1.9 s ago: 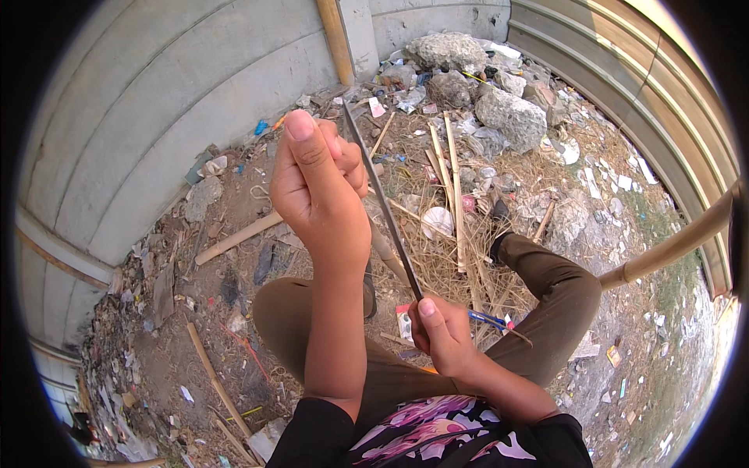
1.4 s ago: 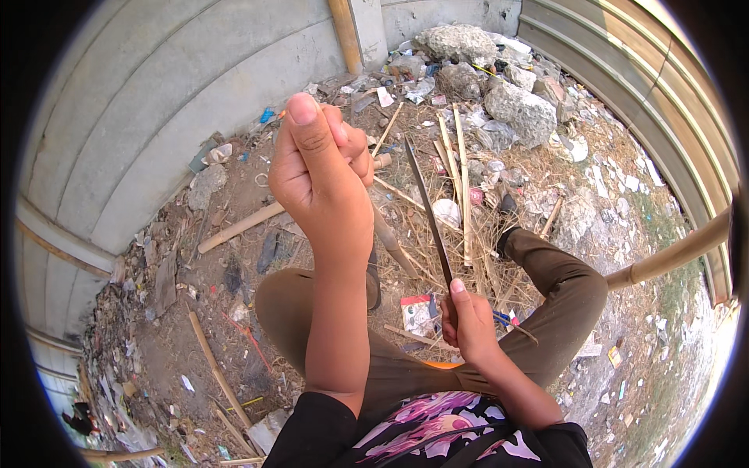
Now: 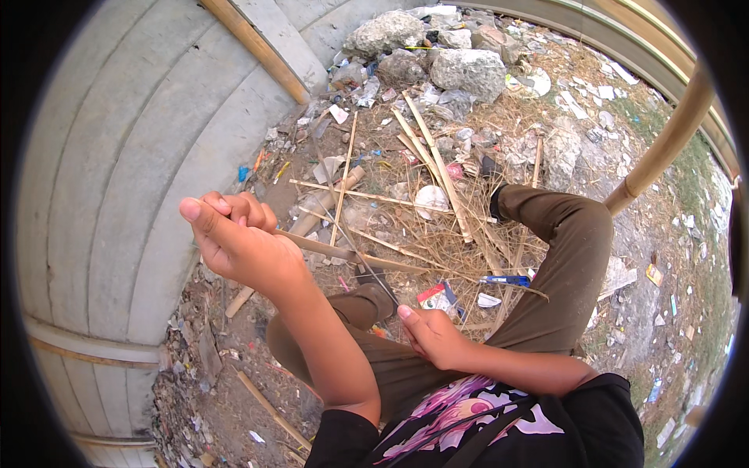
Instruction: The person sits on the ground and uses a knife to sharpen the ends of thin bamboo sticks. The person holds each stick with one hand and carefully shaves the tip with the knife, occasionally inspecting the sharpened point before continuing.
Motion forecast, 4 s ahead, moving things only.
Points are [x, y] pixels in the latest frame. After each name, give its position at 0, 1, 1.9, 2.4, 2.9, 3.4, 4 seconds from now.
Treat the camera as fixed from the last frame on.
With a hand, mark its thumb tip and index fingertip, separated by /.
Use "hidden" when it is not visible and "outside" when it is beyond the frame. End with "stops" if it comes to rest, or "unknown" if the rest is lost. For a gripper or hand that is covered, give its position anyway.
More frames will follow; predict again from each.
dark-bladed machete: [363, 260] [371, 264] [458, 155] [463, 147] [460, 141] [495, 130] [370, 254]
flat bamboo strip: [314, 246] [302, 253] [293, 258] [294, 261] [302, 266] [290, 262] [304, 260]
left hand: [176, 204]/[225, 212] [168, 214]/[213, 219] [182, 216]/[232, 222] [180, 219]/[232, 224] [189, 213]/[245, 219] [177, 222]/[227, 229] [187, 200]/[241, 215]
right hand: [403, 308]/[413, 341] [398, 306]/[409, 332] [442, 310]/[424, 317] [456, 283]/[438, 314] [456, 256]/[444, 305] [485, 279]/[441, 302] [409, 281]/[419, 319]

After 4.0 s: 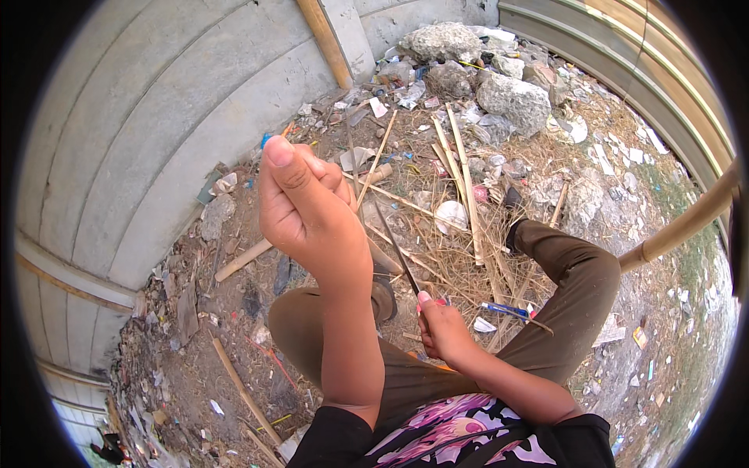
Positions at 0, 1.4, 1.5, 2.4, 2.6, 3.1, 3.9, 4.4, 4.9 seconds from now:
dark-bladed machete: [400, 255] [377, 242] [378, 240] [484, 183] [582, 241] [567, 239] [450, 205] [484, 186] [452, 214]
flat bamboo strip: [372, 248] [373, 233] [375, 233] [342, 253] [349, 264] [325, 255] [325, 250] [325, 246] [331, 247]
left hand: [257, 146]/[307, 181] [270, 138]/[306, 181] [268, 141]/[305, 183] [249, 165]/[294, 193] [272, 157]/[309, 192] [241, 169]/[289, 208] unknown
right hand: [433, 291]/[433, 329] [412, 297]/[416, 329] [410, 302]/[413, 332] [444, 276]/[454, 295] [476, 286]/[478, 311] [468, 290]/[475, 300] [435, 310]/[450, 328] [456, 297]/[464, 316] [440, 319]/[453, 335]

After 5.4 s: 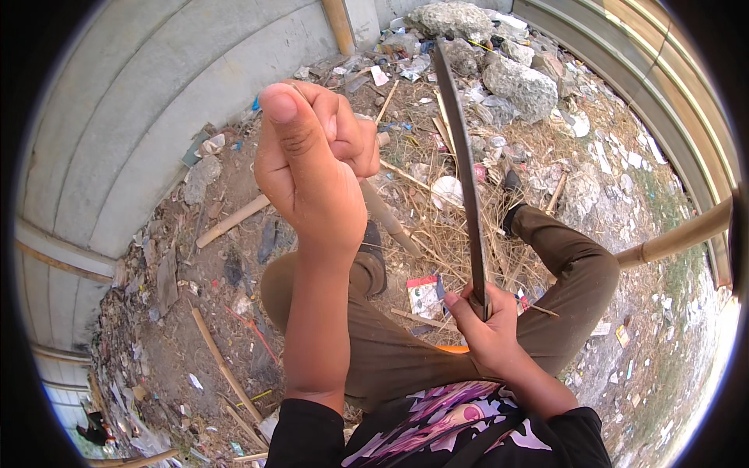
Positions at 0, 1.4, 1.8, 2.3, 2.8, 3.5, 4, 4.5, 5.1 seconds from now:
dark-bladed machete: [469, 193] [412, 243] [416, 253] [419, 252] [421, 249] [438, 195] [439, 205] [421, 250] [420, 253]
flat bamboo strip: [372, 199] [362, 187] [375, 184] [372, 186] [353, 185] [346, 186] [334, 178] [328, 169] [331, 166]
left hand: [263, 89]/[326, 133] [237, 78]/[283, 127] [251, 64]/[292, 119] [245, 70]/[287, 121] [225, 74]/[274, 122] [225, 72]/[266, 125] [216, 74]/[259, 110] [225, 60]/[262, 96] unknown
right hand: [450, 297]/[461, 315] [418, 287]/[427, 298] [421, 290]/[428, 297] [422, 287]/[428, 294] [429, 295]/[436, 304] [434, 278]/[444, 292] [444, 268]/[458, 276] [428, 287]/[445, 299] [428, 285]/[436, 293]

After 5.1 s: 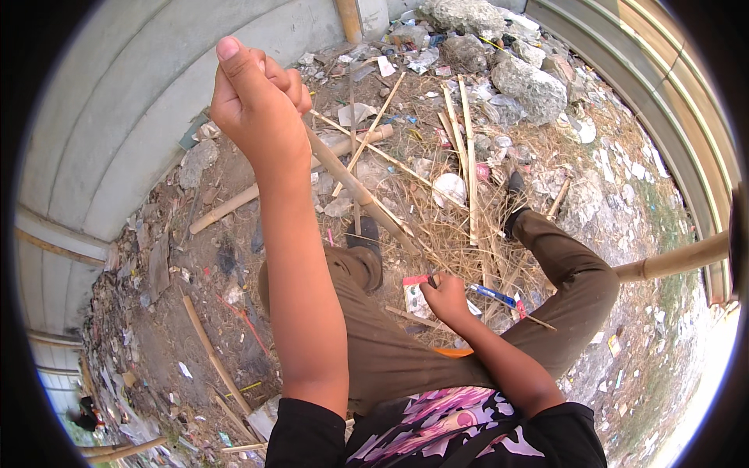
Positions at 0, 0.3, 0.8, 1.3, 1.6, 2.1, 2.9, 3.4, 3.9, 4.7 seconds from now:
dark-bladed machete: [419, 252] [420, 270] [427, 271] [426, 272] [430, 245] [451, 195] [443, 191] [443, 178] [421, 216] [414, 265]
flat bamboo strip: [335, 161] [337, 160] [344, 159] [343, 161] [326, 164] [367, 139] [343, 148] [335, 154] [335, 155] [343, 151]
right hand: [425, 285]/[433, 293] [417, 301]/[424, 309] [426, 297]/[429, 306] [424, 293]/[428, 303] [429, 269]/[434, 281] [429, 242]/[431, 255] [435, 244]/[437, 256] [433, 242]/[440, 255] [424, 264]/[429, 276] [420, 291]/[426, 302]

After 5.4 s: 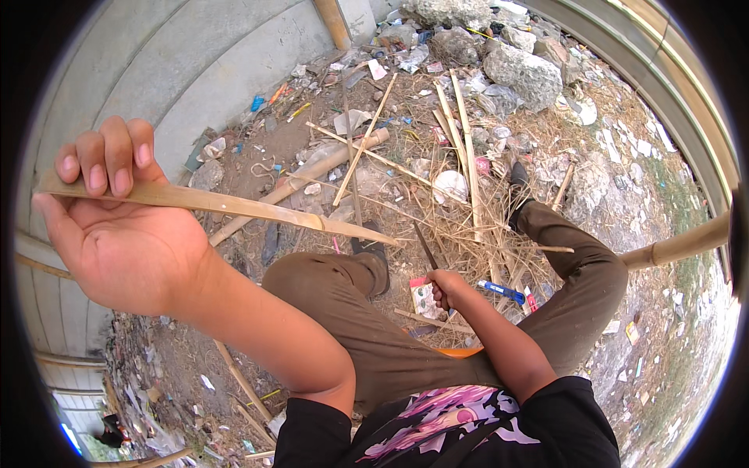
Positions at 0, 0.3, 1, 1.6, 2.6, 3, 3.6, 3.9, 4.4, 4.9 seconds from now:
dark-bladed machete: [428, 255] [429, 254] [564, 172] [479, 186] [456, 191] [606, 160] [623, 186] [439, 229] [435, 233] [595, 226]
flat bamboo strip: [228, 205] [210, 257] [393, 145] [469, 183] [452, 166] [419, 161] [403, 158] [404, 153] [406, 174] [377, 176]
right hand: [427, 280]/[433, 284] [426, 262]/[435, 267] [473, 257]/[478, 285] [458, 261]/[469, 281] [447, 262]/[456, 276] [494, 230]/[498, 255] [510, 214]/[518, 243] [441, 273]/[446, 289] [437, 276]/[440, 285] [483, 245]/[491, 265]

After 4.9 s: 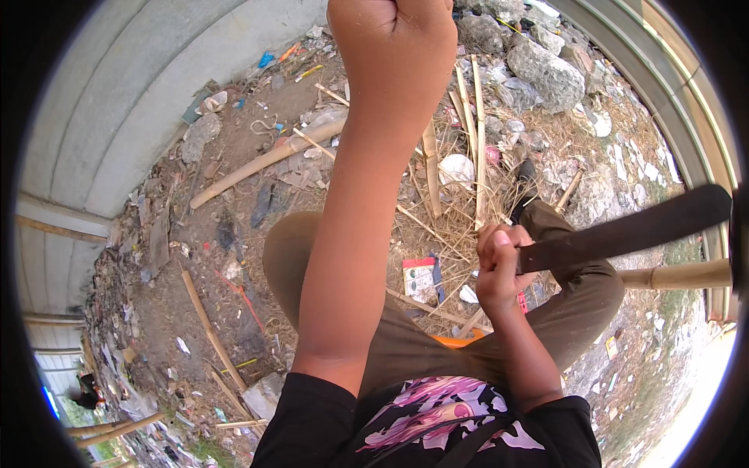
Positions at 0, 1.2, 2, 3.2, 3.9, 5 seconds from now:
dark-bladed machete: [614, 238] [581, 211] [446, 226] [451, 224] [522, 179] [640, 246]
flat bamboo strip: [428, 138] [412, 139] [408, 129] [389, 117] [445, 101] [493, 111]
right hand: [500, 235]/[504, 257] [475, 219]/[474, 244] [445, 253]/[453, 266] [441, 244]/[445, 261] [454, 231]/[459, 250] [534, 232]/[528, 255]

